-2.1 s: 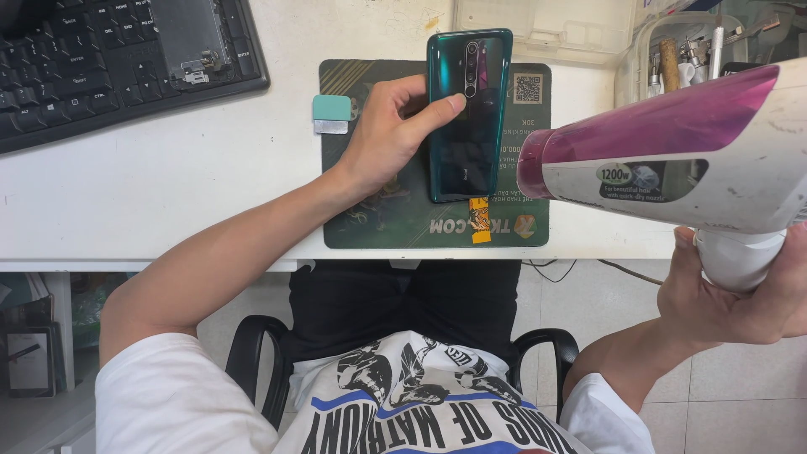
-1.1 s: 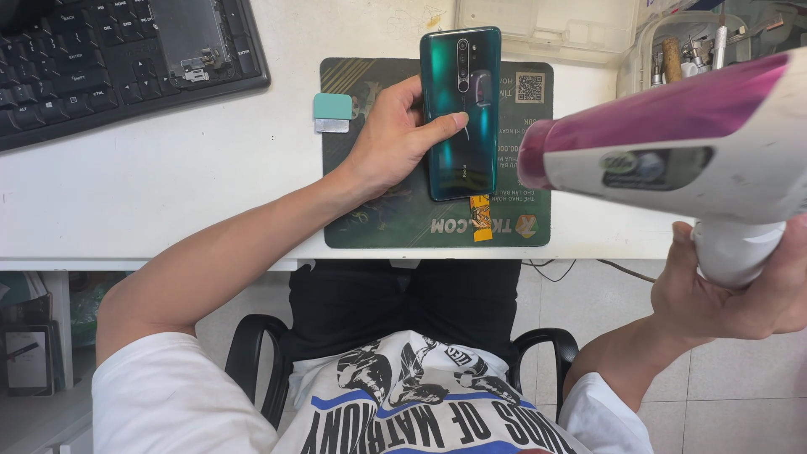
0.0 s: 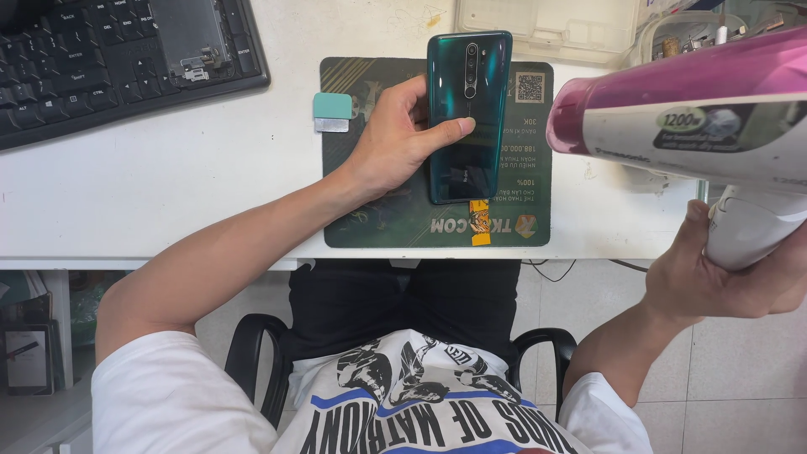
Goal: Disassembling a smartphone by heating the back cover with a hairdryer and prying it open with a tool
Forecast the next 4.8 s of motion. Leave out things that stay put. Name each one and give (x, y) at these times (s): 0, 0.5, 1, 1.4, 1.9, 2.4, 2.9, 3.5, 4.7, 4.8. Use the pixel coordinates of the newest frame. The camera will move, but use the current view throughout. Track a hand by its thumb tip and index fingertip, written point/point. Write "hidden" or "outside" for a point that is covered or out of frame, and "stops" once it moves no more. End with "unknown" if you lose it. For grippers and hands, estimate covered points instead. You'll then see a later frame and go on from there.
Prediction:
green smartphone: (467, 119) (466, 118) (470, 119) (468, 117) (468, 117) (466, 117) (466, 118) (469, 119) (481, 133) (482, 133)
white and purple hairdryer: (719, 113) (680, 202) (630, 212) (612, 217) (605, 216) (637, 216) (662, 200) (687, 203) (729, 147) (732, 145)
left hand: (472, 124)/(469, 105) (472, 124)/(473, 102) (471, 114)/(476, 106) (449, 82)/(423, 121) (433, 73)/(459, 95) (440, 75)/(413, 113) (469, 114)/(471, 107) (473, 127)/(472, 100) (482, 146)/(482, 118) (482, 148)/(482, 120)
right hand: (703, 192)/outside (705, 239)/(791, 255) (666, 236)/(739, 254) (666, 243)/(718, 251) (664, 244)/(714, 248) (682, 247)/(743, 252) (689, 241)/(780, 246) (713, 232)/(797, 258) (724, 216)/outside (725, 215)/outside

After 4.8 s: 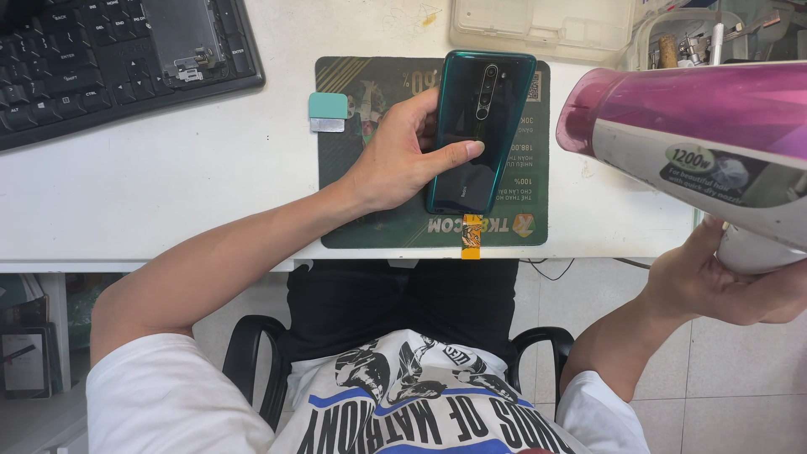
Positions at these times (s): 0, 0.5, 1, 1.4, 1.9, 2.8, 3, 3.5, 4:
green smartphone: (479, 132) (477, 133) (462, 119) (467, 120) (469, 121) (469, 121) (469, 121) (471, 122) (458, 111)
white and purple hairdryer: (729, 143) (715, 145) (699, 202) (676, 227) (670, 220) (649, 198) (655, 195) (405, 312) (391, 306)
left hand: (479, 148)/(479, 119) (478, 146)/(479, 116) (467, 121)/(466, 96) (473, 127)/(470, 99) (475, 126)/(473, 98) (474, 125)/(471, 110) (474, 124)/(473, 108) (470, 117)/(471, 102) (459, 90)/(464, 83)
right hand: (722, 213)/outside (727, 202)/outside (753, 282)/(754, 277) (763, 247)/(770, 284) (741, 244)/(747, 257) (694, 229)/(763, 241) (695, 234)/(759, 234) (477, 336)/(486, 297) (433, 336)/(434, 295)

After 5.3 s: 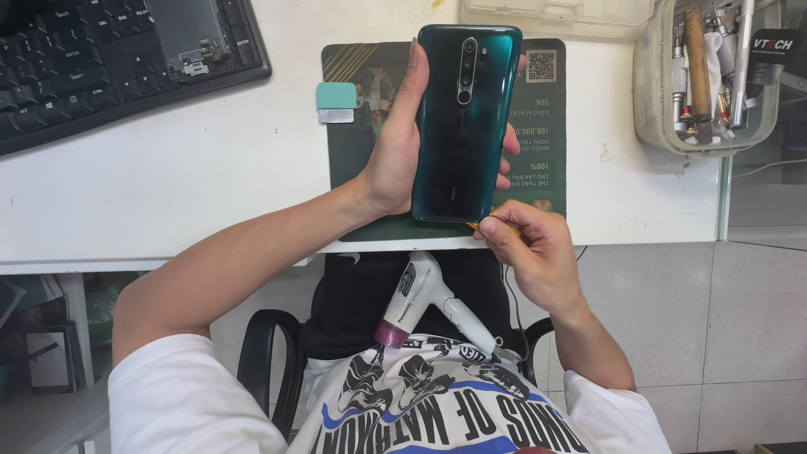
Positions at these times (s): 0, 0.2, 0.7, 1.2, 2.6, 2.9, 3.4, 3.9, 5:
green smartphone: (462, 126) (470, 129) (462, 108) (461, 95) (421, 93) (419, 91) (421, 91) (422, 94) (412, 86)
thin orange pry strip: (494, 228) (489, 231) hidden hidden (484, 176) (483, 173) (475, 179) (473, 182) (461, 179)
left hand: (409, 50)/(526, 69) (422, 50)/(536, 78) (410, 29)/(527, 42) (416, 18)/(528, 45) (349, 45)/(461, 36) (349, 44)/(470, 63) (351, 42)/(457, 19) (350, 43)/(457, 15) (339, 47)/(464, 63)
right hand: (485, 222)/(481, 241) (486, 223)/(486, 244) (492, 200)/(506, 221) (486, 185)/(510, 207) (480, 175)/(473, 203) (476, 175)/(467, 203) (468, 183)/(463, 207) (482, 174)/(472, 198) (458, 181)/(445, 205)

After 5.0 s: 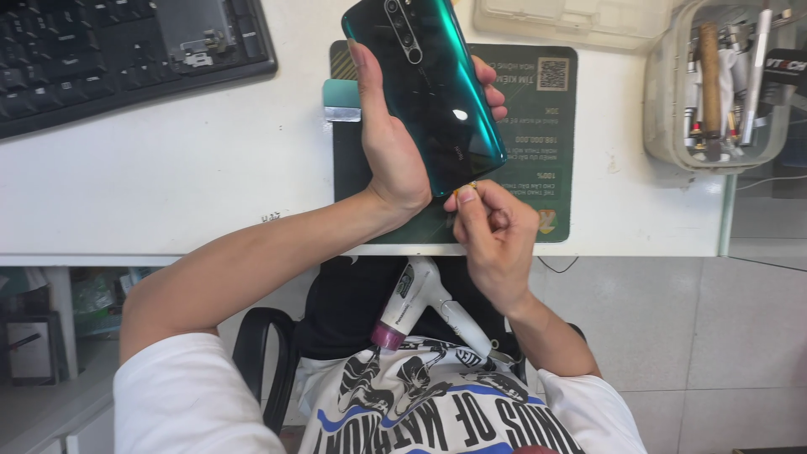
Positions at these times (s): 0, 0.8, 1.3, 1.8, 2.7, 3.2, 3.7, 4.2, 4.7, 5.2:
green smartphone: (426, 93) (424, 99) (421, 94) (427, 84) (493, 125) (462, 129) (459, 122) (467, 112) (474, 130) (476, 110)
thin orange pry strip: (468, 187) (475, 198) (465, 188) (521, 185) (647, 176) (594, 150) (552, 130) (564, 127) (564, 157) (590, 141)
left hand: (354, 49)/(481, 72) (353, 41)/(464, 23) (346, 42)/(457, 22) (338, 18)/(464, 20) (507, 161)/(529, 52) (516, 172)/(504, 73) (520, 162)/(494, 62) (532, 150)/(490, 48) (535, 177)/(496, 68) (536, 149)/(479, 48)
right hand: (465, 189)/(450, 212) (469, 189)/(459, 217) (458, 190)/(448, 220) (468, 181)/(460, 207) (594, 146)/(611, 175) (551, 144)/(552, 177) (553, 142)/(537, 173) (559, 143)/(535, 174) (554, 174)/(551, 202) (584, 123)/(598, 127)

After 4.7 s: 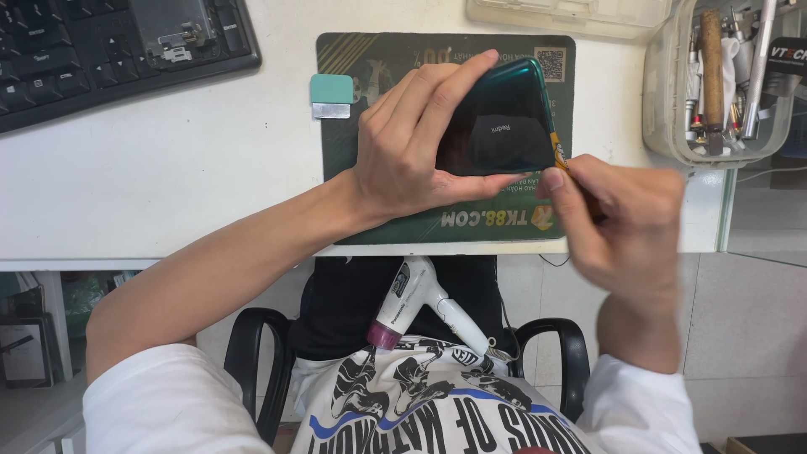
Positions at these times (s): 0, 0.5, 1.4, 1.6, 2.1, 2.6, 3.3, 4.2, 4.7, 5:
green smartphone: (464, 127) (466, 106) (451, 98) (453, 99) (450, 96) (458, 106) (444, 102) (451, 107) (458, 91) (475, 102)
thin orange pry strip: (559, 154) (585, 137) (569, 139) (565, 154) (538, 133) (541, 138) (520, 146) (511, 154) (559, 97) (561, 121)
left hand: (529, 175)/(487, 62) (529, 146)/(468, 40) (515, 130)/(445, 32) (513, 128)/(444, 31) (509, 127)/(441, 30) (519, 142)/(444, 44) (504, 141)/(422, 38) (504, 148)/(423, 42) (503, 125)/(410, 15) (506, 136)/(452, 15)
right hand: (549, 172)/(545, 201) (579, 119)/(593, 123) (542, 111)/(555, 116) (536, 125)/(553, 124) (532, 137)/(551, 135) (554, 136)/(554, 141) (524, 145)/(523, 171) (515, 159)/(529, 197) (601, 250)/(619, 223) (431, 324)/(446, 278)

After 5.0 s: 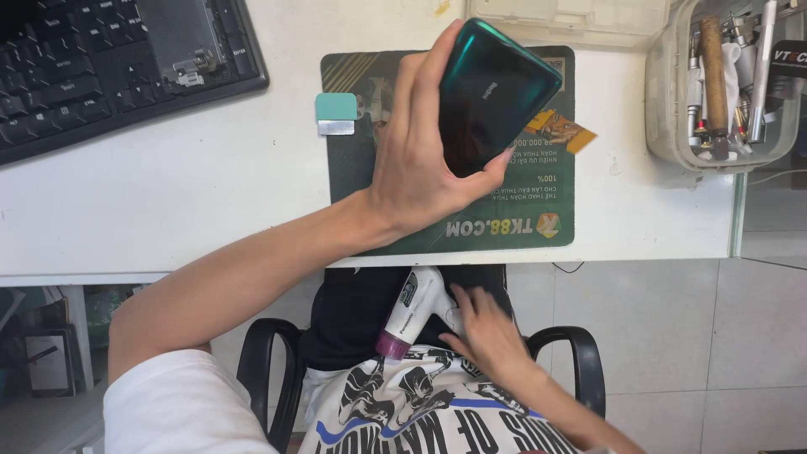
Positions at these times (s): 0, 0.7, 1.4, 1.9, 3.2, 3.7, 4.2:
green smartphone: (477, 113) (445, 170) (434, 172) (431, 176) (425, 176) (422, 173) (432, 175)
white and purple hairdryer: (417, 308) (434, 314) (566, 231) (720, 135) (688, 105) (696, 108) (679, 108)
thin orange pry strip: (561, 130) (500, 215) (490, 229) (485, 227) (474, 234) (473, 229) (480, 231)
left hand: (508, 145)/(451, 32) (466, 213)/(488, 112) (499, 206)/(514, 117) (477, 217)/(506, 136) (519, 205)/(494, 157) (443, 218)/(454, 140) (455, 222)/(466, 141)
right hand: (440, 332)/(454, 286) (495, 352)/(487, 301) unknown

